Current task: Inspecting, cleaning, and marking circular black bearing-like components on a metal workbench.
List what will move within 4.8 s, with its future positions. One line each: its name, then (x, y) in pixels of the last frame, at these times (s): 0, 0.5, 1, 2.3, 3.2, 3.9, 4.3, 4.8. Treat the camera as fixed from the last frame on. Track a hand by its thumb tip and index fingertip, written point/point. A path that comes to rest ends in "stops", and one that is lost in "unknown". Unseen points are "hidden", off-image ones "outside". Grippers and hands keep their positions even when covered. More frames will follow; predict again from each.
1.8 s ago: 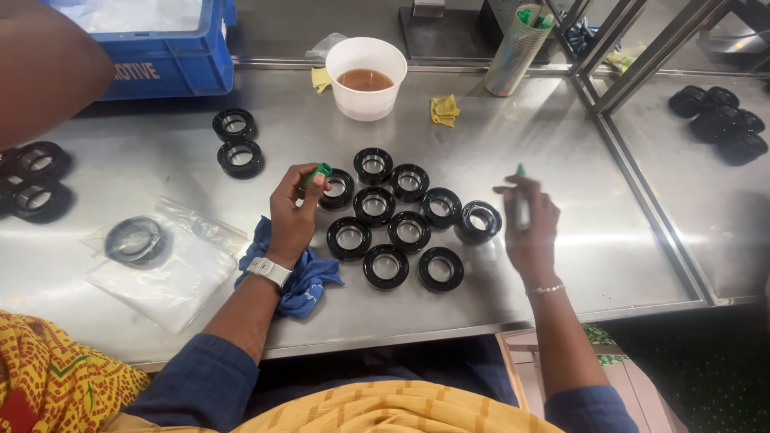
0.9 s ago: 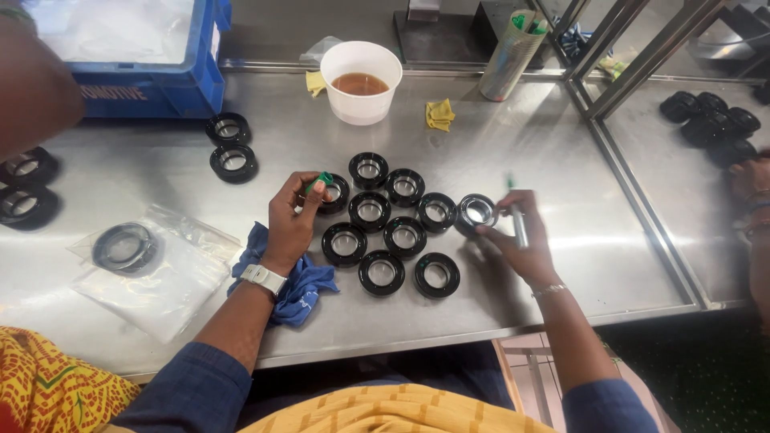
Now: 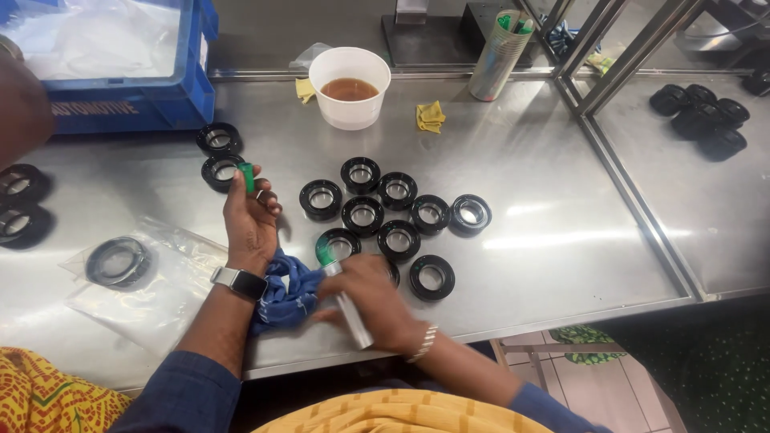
green marker pen: (346, 303) (524, 182) (510, 190) (517, 251) (521, 204) stops
green marker cap: (247, 177) (265, 177) (267, 177) (456, 226) (518, 179) stops
blue cloth: (286, 292) (265, 283) stops
yellow wiping cloth: (430, 117) (430, 117) (430, 117) (430, 117) (423, 118) (397, 51) (353, 65) (356, 91)
left hand: (233, 173)/(256, 169) (256, 172)/(273, 174) (257, 172)/(274, 174) (424, 248)/(426, 228) (306, 196)/(294, 154) stops
right hand: (319, 315)/(317, 291) (500, 182)/(508, 191) (492, 191)/(501, 197) (480, 244)/(485, 225) (419, 130)/(424, 117) (391, 43)/(395, 37) (353, 71)/(345, 59) (348, 93)/(349, 76)

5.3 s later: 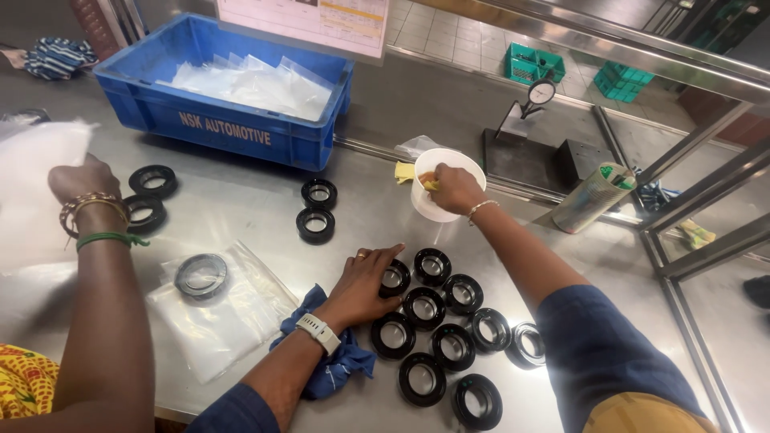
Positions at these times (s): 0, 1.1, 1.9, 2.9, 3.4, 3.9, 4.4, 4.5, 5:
yellow wiping cloth: (431, 183) (482, 327) (507, 336) (475, 362) (479, 371) (502, 368) (522, 381) (523, 376) (475, 361)
black bearing ring: (392, 278) (501, 375) (380, 277) (379, 431) stops
black bearing ring: (432, 266) (432, 266) (432, 266) (432, 266) (432, 266) (432, 266) (410, 274) (386, 273) (452, 339)
black bearing ring: (392, 334) (392, 334) (392, 334) (472, 393) outside (421, 355) (392, 367) stops
left hand: (396, 303)/(400, 244) (482, 393)/(493, 306) (388, 275)/(371, 237) (443, 375)/(454, 318) (483, 405)/(479, 340) (393, 306)/(377, 266) (415, 299)/(411, 270) (404, 295)/(384, 271) (465, 346)/(450, 314)
right hand: (429, 198)/(438, 180) (493, 329)/(498, 290) (509, 335)/(516, 306) (482, 362)/(491, 332) (484, 372)/(490, 332) (505, 368)/(517, 330) (533, 378)/(532, 344) (530, 376)/(528, 343) (483, 355)/(497, 320)

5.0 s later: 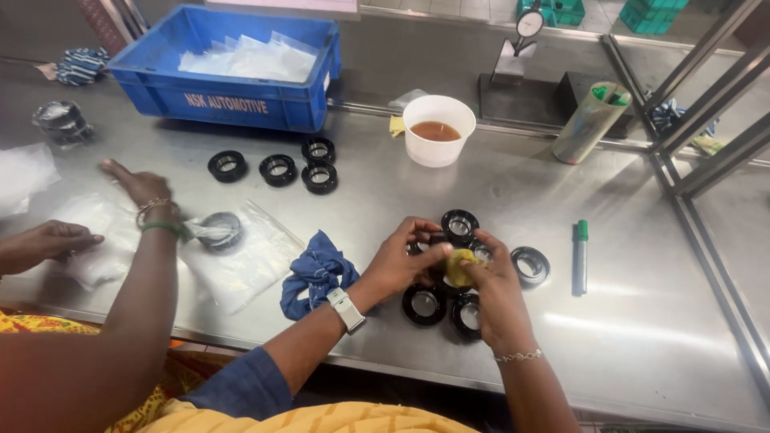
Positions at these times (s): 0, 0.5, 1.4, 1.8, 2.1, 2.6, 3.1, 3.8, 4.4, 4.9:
yellow wiping cloth: (460, 266) (473, 265) (497, 284) (522, 284) (493, 282) (487, 263) (479, 271) (535, 293) (508, 289) (472, 281)
black bearing ring: (436, 247) (454, 268) (340, 196) (305, 181) (305, 181) (305, 181) hidden hidden hidden hidden
black bearing ring: (458, 226) (458, 226) (458, 226) (458, 226) (458, 226) (458, 226) (458, 226) (458, 226) (446, 229) (472, 289)
black bearing ring: (426, 241) (426, 241) (426, 241) (435, 248) (431, 245) (467, 277) (459, 274) (394, 239) (322, 201) (322, 201)
left hand: (447, 251)/(437, 230) (468, 303)/(471, 242) (360, 210)/(350, 181) (441, 272)/(438, 228) (442, 268)/(442, 231) (479, 311)/(489, 241) (468, 269)/(462, 259) (365, 211)/(360, 185) (446, 237)/(433, 226) (485, 325)/(496, 259)
right hand: (468, 260)/(483, 232) (480, 263)/(492, 230) (508, 281)/(520, 251) (540, 280)/(536, 266) (498, 278)/(514, 258) (497, 258)/(503, 232) (476, 271)/(483, 245) (544, 294)/(558, 270) (526, 292)/(541, 268) (497, 280)/(512, 251)

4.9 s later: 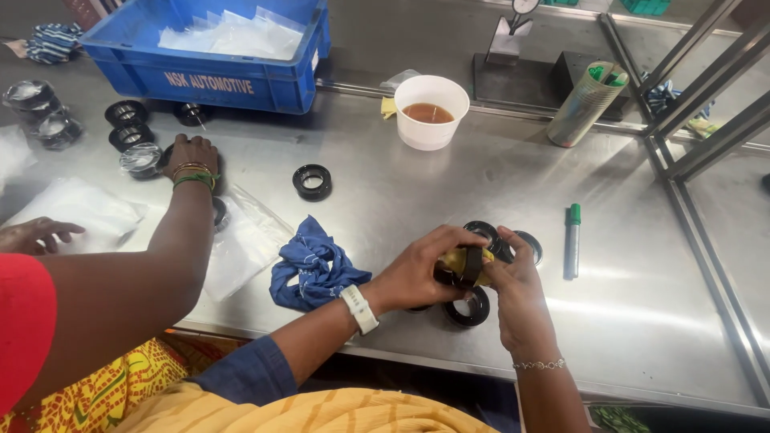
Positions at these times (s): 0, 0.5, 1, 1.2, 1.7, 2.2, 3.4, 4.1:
yellow wiping cloth: (464, 262) (472, 248) (446, 255) (467, 253) (465, 238) (471, 237) (493, 242) (493, 231)
black bearing ring: (463, 265) (404, 220) (334, 193) stops
black bearing ring: (480, 233) (480, 233) (420, 218) (413, 209) (453, 235) (442, 220) (343, 177) (343, 177)
black bearing ring: (527, 248) (527, 248) (527, 248) (527, 248) (527, 248) (527, 248) (478, 235) (432, 216)
left hand: (477, 304)/(489, 239) (437, 241)/(417, 199) (426, 250)/(428, 195) (423, 235)/(421, 199) (469, 241)/(463, 199) (461, 230)/(454, 209) (484, 222)/(476, 229) (460, 221)/(439, 211)
right hand: (490, 260)/(505, 232) (486, 248)/(503, 216) (459, 245)/(440, 232) (485, 247)/(476, 226) (474, 235)/(484, 211) (471, 237)/(481, 207) (501, 235)/(505, 212) (503, 230)/(512, 203)

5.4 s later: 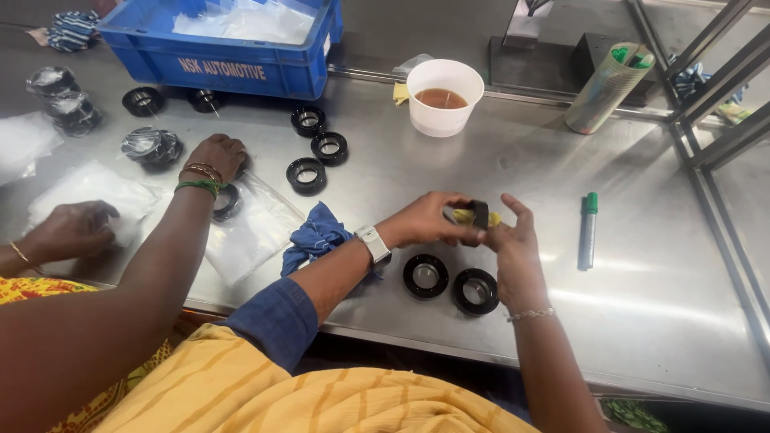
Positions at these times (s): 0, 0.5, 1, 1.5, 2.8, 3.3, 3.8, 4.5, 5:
yellow wiping cloth: (476, 219) (478, 212) (485, 220) (523, 231) (473, 231) (457, 306) (522, 270) (495, 259) (485, 251)
black bearing ring: (475, 221) (475, 210) (422, 190) (355, 159) stops
black bearing ring: (425, 275) (425, 275) (425, 275) (430, 275) (467, 222) (420, 201) (381, 185) stops
black bearing ring: (475, 291) (475, 291) (475, 291) (475, 291) (475, 291) (475, 291) (458, 242) (480, 250) (482, 239)
left hand: (474, 250)/(483, 204) (482, 220)/(471, 196) (444, 207)/(426, 181) (420, 316)/(443, 263) (486, 232)/(477, 218) (405, 204)/(408, 170) (468, 272)/(472, 231) (490, 244)/(475, 238) (494, 240)/(499, 226)
right hand: (490, 221)/(505, 201) (492, 216)/(504, 192) (493, 230)/(508, 197) (531, 224)/(534, 213) (480, 229)/(491, 205) (472, 293)/(462, 285) (531, 264)/(540, 245) (503, 250)/(504, 225) (496, 243)/(507, 220)

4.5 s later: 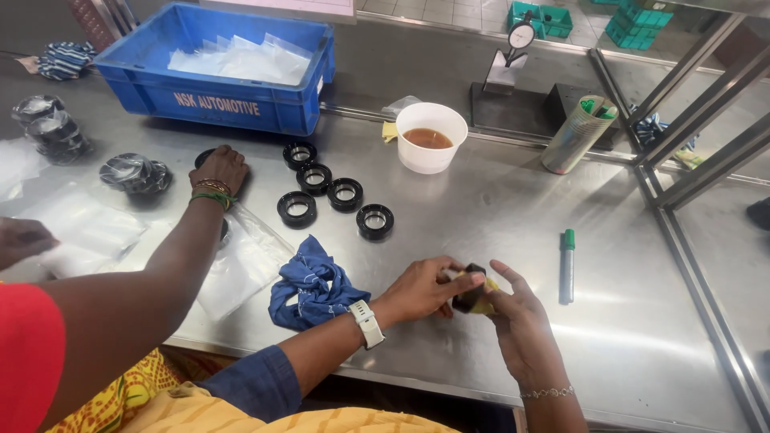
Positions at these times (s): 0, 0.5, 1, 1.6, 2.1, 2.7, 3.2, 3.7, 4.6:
blue cloth: (313, 285) (313, 285) (313, 285) (318, 316) (509, 289) (563, 331) (517, 331) (534, 346) (541, 353)
yellow wiping cloth: (484, 297) (474, 290) (490, 242) (498, 162) stops
black bearing ring: (469, 289) (472, 278) (398, 242) (383, 194) stops
left hand: (479, 283)/(463, 276) (484, 281)/(487, 265) (415, 262)/(403, 223) (380, 211)/(376, 190) (471, 295)/(471, 279) (520, 352)/(540, 306) (506, 359)/(489, 339) (500, 363)/(496, 349) (505, 389)/(509, 367)
right hand: (492, 289)/(492, 264) (485, 282)/(494, 259) (501, 241)/(499, 226) (317, 333)/(316, 298) (494, 315)/(502, 306) (560, 382)/(560, 346) (521, 357)/(539, 358) outside outside

